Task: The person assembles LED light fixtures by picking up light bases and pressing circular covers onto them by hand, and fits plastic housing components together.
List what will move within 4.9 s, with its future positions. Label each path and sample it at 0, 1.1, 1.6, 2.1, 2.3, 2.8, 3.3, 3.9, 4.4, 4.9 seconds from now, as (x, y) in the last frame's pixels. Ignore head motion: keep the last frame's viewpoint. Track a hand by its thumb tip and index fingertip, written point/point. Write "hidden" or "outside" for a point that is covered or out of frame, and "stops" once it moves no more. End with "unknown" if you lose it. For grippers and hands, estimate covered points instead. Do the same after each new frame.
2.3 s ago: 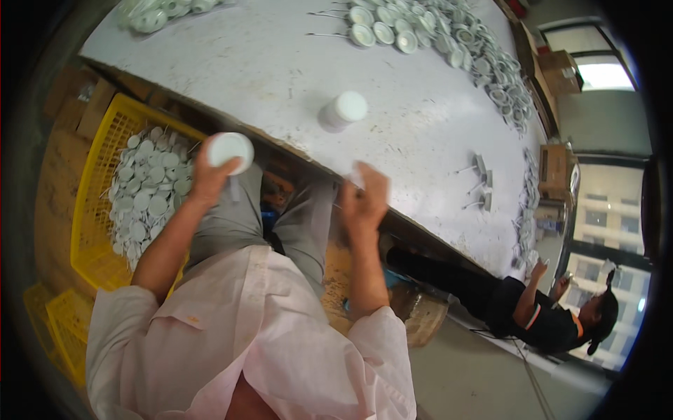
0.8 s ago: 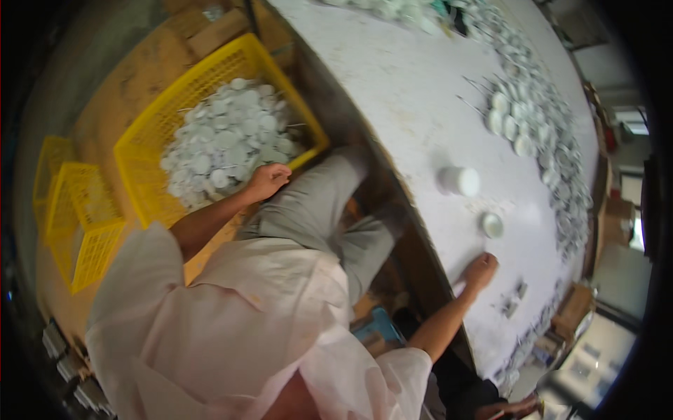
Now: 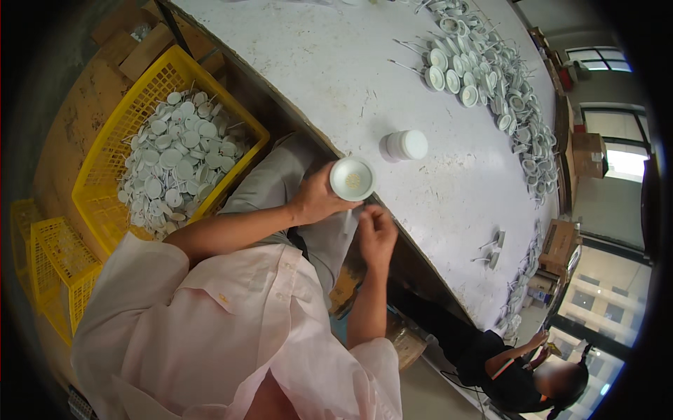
white LED light base with wire: (351, 178) (328, 180) (345, 182) (345, 184) (346, 186) (351, 192) (364, 194) (356, 202) (228, 128) hidden
white circular cover: hidden (412, 170) (363, 178) (344, 178) (343, 178) (343, 182) (345, 184) (340, 188) (220, 126) hidden
left hand: (358, 205)/(355, 170) (336, 204)/(337, 163) (346, 201)/(350, 164) (344, 183)/(348, 162) (339, 183)/(345, 160) (346, 180)/(349, 166) (350, 179)/(352, 169) (346, 184)/(348, 171) (224, 118)/(224, 113) (133, 158)/(130, 157)
right hand: (369, 213)/(372, 210) (422, 177)/(416, 178) (376, 196)/(379, 181) (341, 205)/(346, 182) (343, 202)/(344, 184) (342, 206)/(344, 193) (340, 209)/(345, 196) (334, 213)/(342, 199) (470, 242)/(478, 244) (470, 262)/(469, 266)

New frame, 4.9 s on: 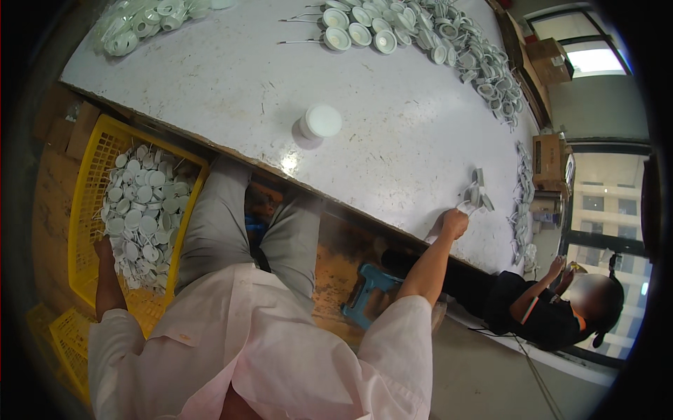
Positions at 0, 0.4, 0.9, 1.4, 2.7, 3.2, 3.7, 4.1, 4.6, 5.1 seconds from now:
white LED light base with wire: (474, 196) (420, 202) (304, 203) (252, 190) (225, 197) (238, 199) (242, 205) (243, 205) (194, 178) hidden
white circular cover: hidden hidden hidden hidden (349, 144) (319, 167) (258, 195) (257, 196) (196, 175) hidden
left hand: (105, 231)/(103, 231) (212, 205)/(215, 200) (316, 229)/(306, 180) (276, 207)/(260, 164) (250, 213)/(234, 174) (259, 217)/(250, 174) (258, 207)/(258, 174) (254, 197)/(257, 177) (198, 178)/(190, 164) (114, 227)/(109, 226)
right hand: (455, 212)/(456, 215) (404, 236)/(409, 234) (309, 237)/(310, 235) (351, 143)/(359, 141) (364, 148)/(362, 147) (322, 174)/(323, 170) (270, 224)/(258, 204) (269, 221)/(254, 207) (328, 198)/(332, 187) (454, 201)/(455, 208)

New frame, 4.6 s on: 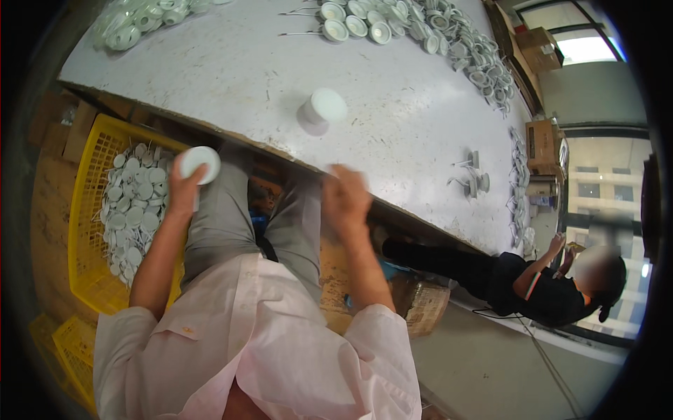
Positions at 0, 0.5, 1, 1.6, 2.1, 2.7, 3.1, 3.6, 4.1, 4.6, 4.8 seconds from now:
white LED light base with wire: (472, 185) (477, 192) (442, 200) (289, 184) (258, 178) (242, 184) (253, 176) (248, 179) (251, 183) (210, 163) (137, 182)
white circular cover: hidden hidden hidden hidden (333, 104) (346, 116) (332, 140) (270, 174) (266, 177) (211, 161) (137, 181)
left hand: (202, 168)/(193, 155) (113, 227)/(108, 226) (147, 202)/(144, 195) (302, 207)/(297, 168) (284, 199)/(272, 154) (271, 202)/(258, 161) (279, 196)/(265, 153) (274, 186)/(271, 153) (264, 176)/(270, 158) (212, 169)/(204, 152) (137, 184)/(133, 178)
right hand: (333, 181)/(338, 169) (452, 185)/(453, 192) (417, 209)/(413, 213) (288, 237)/(292, 238) (344, 147)/(349, 150) (360, 119)/(356, 126) (344, 148)/(341, 138) (286, 201)/(277, 177) (277, 201)/(269, 180) (356, 178)/(370, 162) (455, 192)/(468, 197)

